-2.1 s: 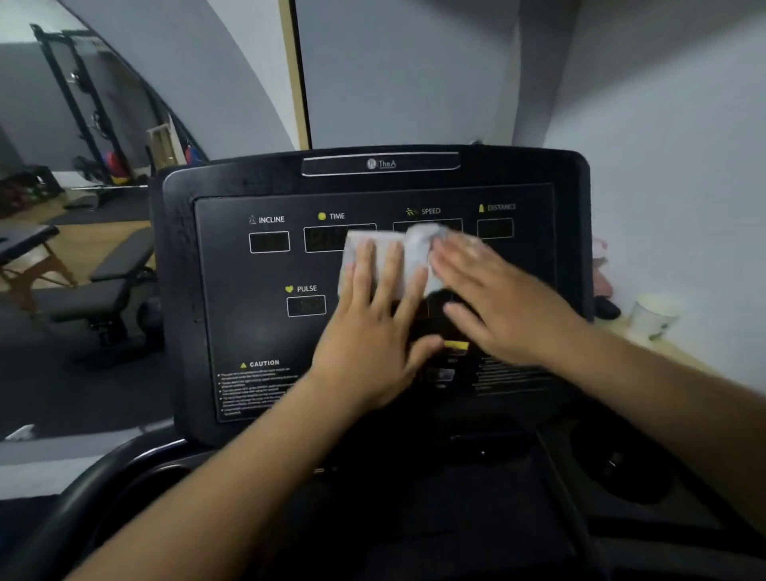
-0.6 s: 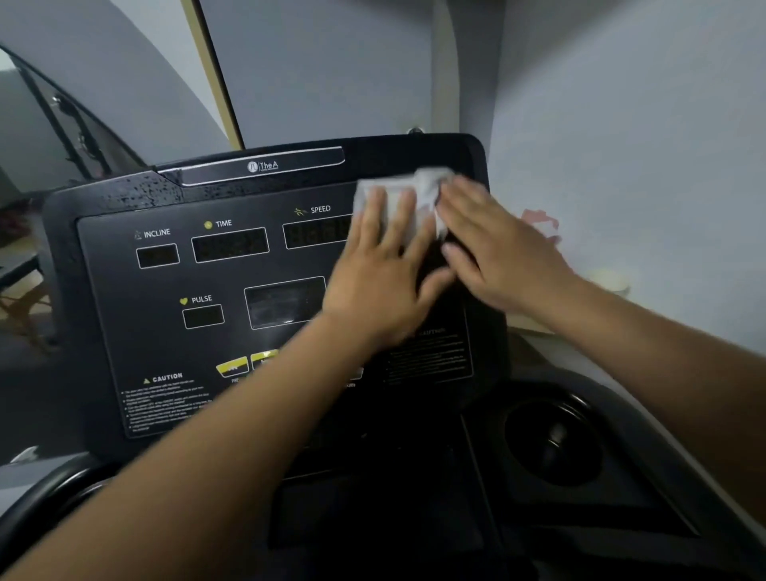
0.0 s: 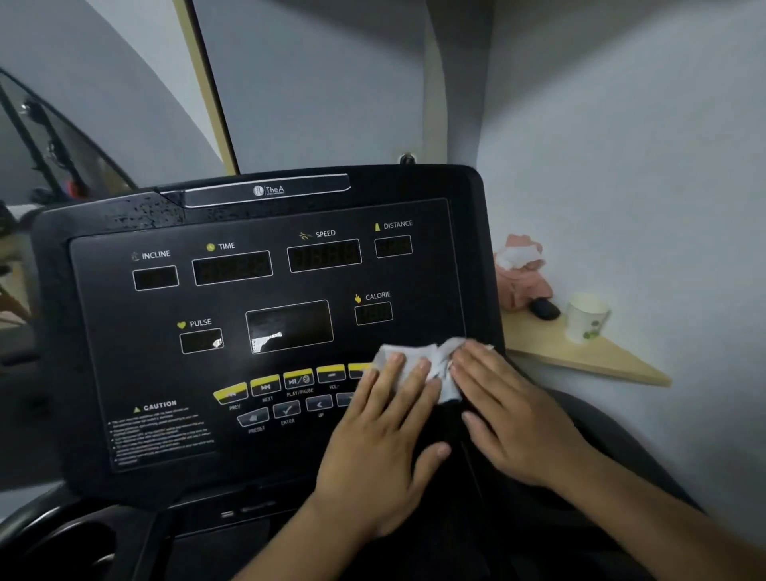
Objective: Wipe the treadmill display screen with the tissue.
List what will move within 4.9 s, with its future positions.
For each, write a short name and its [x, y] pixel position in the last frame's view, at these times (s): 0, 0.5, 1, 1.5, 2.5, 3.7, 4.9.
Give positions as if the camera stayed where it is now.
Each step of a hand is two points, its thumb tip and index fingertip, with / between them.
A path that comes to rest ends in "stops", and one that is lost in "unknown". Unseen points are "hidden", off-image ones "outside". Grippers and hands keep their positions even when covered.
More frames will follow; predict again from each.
white tissue: [427, 369] [304, 193] [20, 225] [157, 205] [313, 232] [438, 292] [323, 428]
left hand: [445, 441]/[433, 380] [312, 249]/[312, 196] [45, 288]/[42, 233] [200, 260]/[185, 200] [330, 296]/[320, 246] [465, 360]/[449, 304] [343, 515]/[335, 440]
right hand: [463, 410]/[453, 362] [334, 242]/[340, 189] [54, 273]/[41, 211] [221, 261]/[203, 195] [341, 288]/[349, 240] [466, 340]/[469, 295] [373, 471]/[354, 416]

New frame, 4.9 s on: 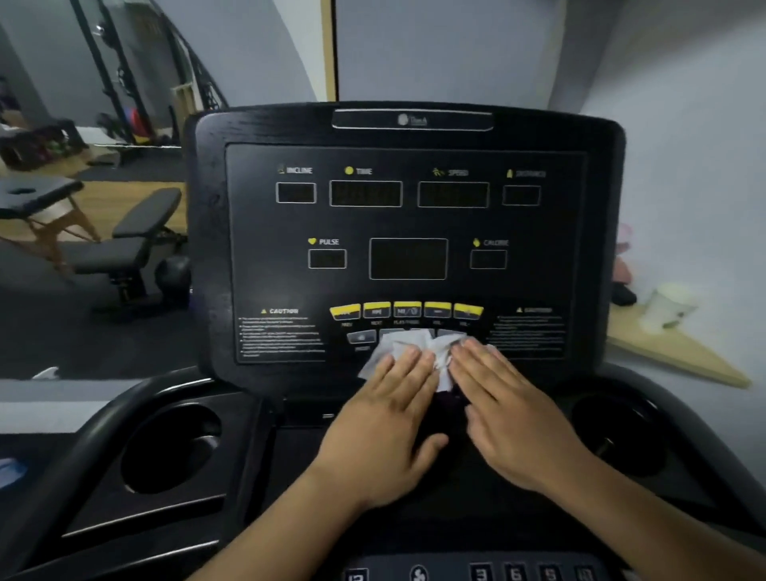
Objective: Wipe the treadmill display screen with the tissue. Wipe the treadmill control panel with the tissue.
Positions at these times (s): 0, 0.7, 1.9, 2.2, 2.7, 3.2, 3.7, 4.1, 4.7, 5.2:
white tissue: [425, 359] [465, 395] [305, 475] [300, 485] [304, 453] [298, 492] [304, 452] [301, 448] [321, 460] [338, 490]
left hand: [442, 436]/[434, 372] [433, 391]/[442, 359] [294, 526]/[275, 495] [289, 534]/[282, 496] [297, 499]/[304, 441] [283, 563]/[295, 520] [298, 503]/[317, 444] [301, 495]/[316, 436] [345, 511]/[343, 457] [359, 563]/[365, 496]
right hand: [469, 405]/[452, 355] [474, 406]/[476, 383] [291, 551]/[309, 471] [290, 580]/[304, 487] [295, 500]/[310, 441] [299, 574]/[301, 506] [293, 500]/[306, 453] [291, 491]/[300, 456] [321, 512]/[328, 470] [350, 564]/[351, 497]

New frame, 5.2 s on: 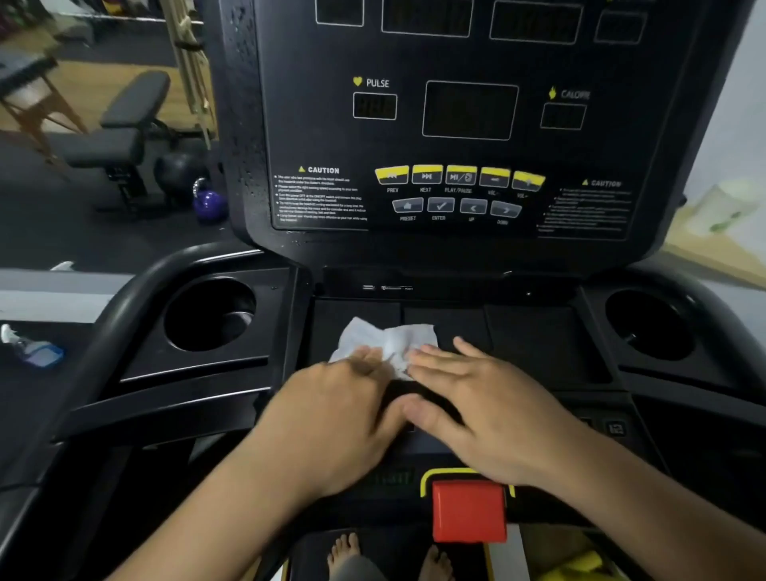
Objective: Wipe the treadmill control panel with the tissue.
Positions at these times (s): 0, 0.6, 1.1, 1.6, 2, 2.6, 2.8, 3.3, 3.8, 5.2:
white tissue: [385, 346] [455, 353] [508, 358] [539, 310] [539, 309] [518, 361] [473, 331] [387, 352] [353, 309] [549, 308]
left hand: [415, 400]/[407, 358] [480, 406]/[436, 394] [532, 420]/[490, 389] [563, 354]/[545, 303] [587, 382]/[549, 310] [552, 435]/[491, 385] [523, 396]/[476, 346] [393, 413]/[359, 382] [366, 353]/[330, 310] [575, 373]/[548, 316]
right hand: [407, 400]/[393, 357] [497, 384]/[475, 366] [552, 384]/[546, 386] [555, 331]/[537, 327] [560, 322]/[538, 331] [556, 387]/[529, 371] [501, 345]/[473, 332] [388, 397]/[392, 347] [358, 340]/[357, 319] [556, 321]/[535, 315]

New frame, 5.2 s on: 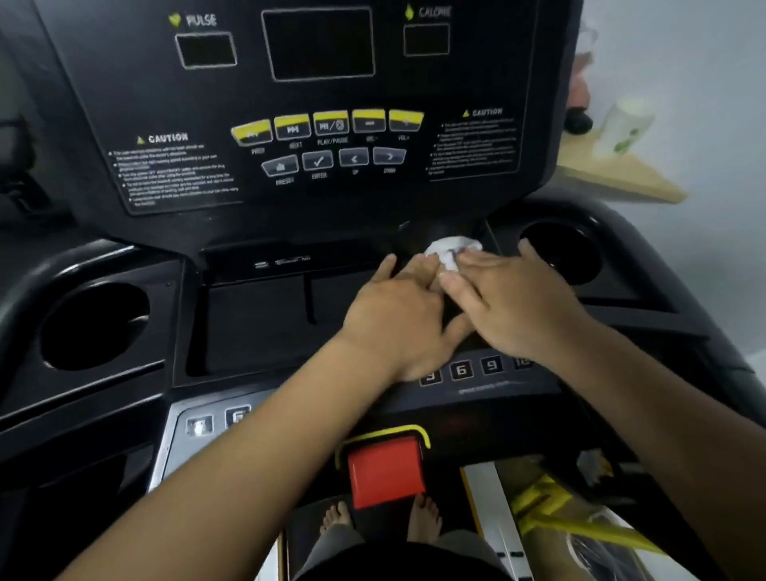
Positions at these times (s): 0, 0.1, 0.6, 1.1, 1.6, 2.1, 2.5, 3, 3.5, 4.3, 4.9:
white tissue: [449, 253] [448, 271] [422, 307] [244, 335] [231, 313] [231, 304] [251, 327] [295, 301] [429, 306] [440, 275] [328, 293]
left hand: [479, 314]/[455, 262] [477, 333]/[446, 288] [421, 369]/[395, 313] [237, 373]/[201, 358] [215, 343]/[198, 332] [235, 347]/[230, 342] [251, 365]/[253, 346] [321, 345]/[317, 299] [459, 369]/[416, 320] [480, 345]/[445, 275] [292, 341]/[288, 338]
right hand: [450, 266]/[442, 263] [454, 292]/[449, 299] [418, 322]/[428, 332] [211, 393]/[244, 352] [211, 360]/[243, 308] [195, 354]/[237, 322] [235, 389]/[255, 343] [287, 343]/[294, 321] [449, 327]/[431, 313] [451, 286]/[438, 284] [333, 308]/[337, 291]

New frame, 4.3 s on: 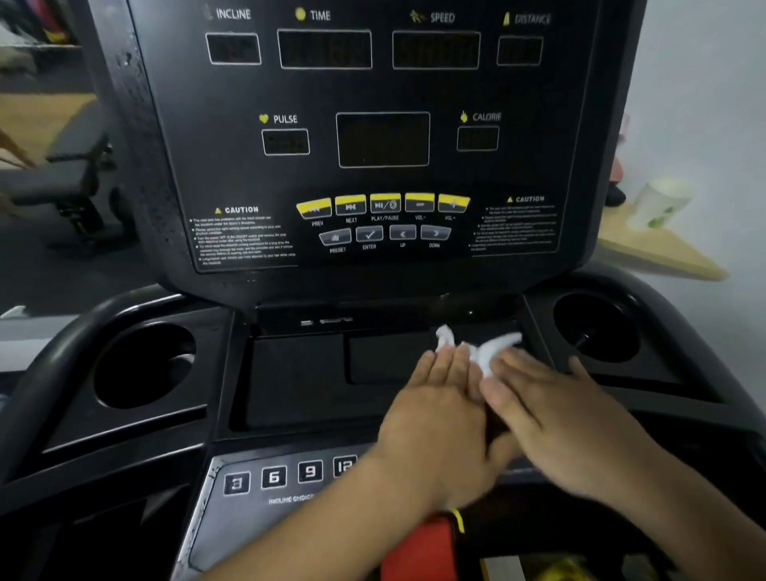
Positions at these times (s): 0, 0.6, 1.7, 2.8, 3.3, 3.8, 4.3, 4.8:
white tissue: [479, 353] [367, 361] [388, 370] [383, 360] [387, 344] [393, 344] [407, 369] [363, 353]
left hand: [519, 432]/[482, 350] [328, 404]/[326, 403] [349, 363]/[356, 366] [352, 389]/[373, 370] [389, 386]/[378, 362] [381, 366]/[364, 368] [390, 374]/[401, 339] [340, 310]/[316, 327]
right hand: [495, 375]/[474, 358] [375, 382]/[374, 357] [410, 360]/[394, 363] [433, 368]/[402, 375] [408, 369]/[397, 348] [415, 335]/[404, 336] [400, 336]/[398, 359] [448, 308]/[474, 320]

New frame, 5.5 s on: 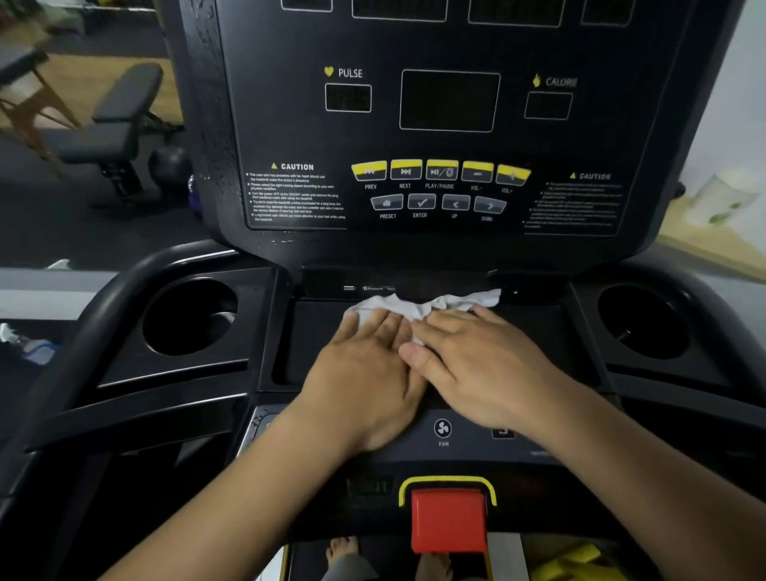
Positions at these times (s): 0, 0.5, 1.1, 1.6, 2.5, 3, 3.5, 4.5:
white tissue: [419, 311] [442, 311] [428, 321] [447, 319] [384, 319] [369, 324] [375, 331] [556, 474]
left hand: [429, 358]/[418, 315] [466, 362]/[456, 340] [462, 386]/[444, 348] [403, 271]/[406, 290] [333, 258]/[361, 249] [359, 297]/[354, 234] [366, 301]/[359, 265] [580, 568]/[543, 462]
right hand: [410, 348]/[407, 325] [437, 338]/[441, 348] [433, 355]/[434, 355] [470, 281]/[480, 241] [415, 291]/[413, 259] [407, 282]/[399, 279] [421, 352]/[422, 303] [574, 561]/[556, 456]

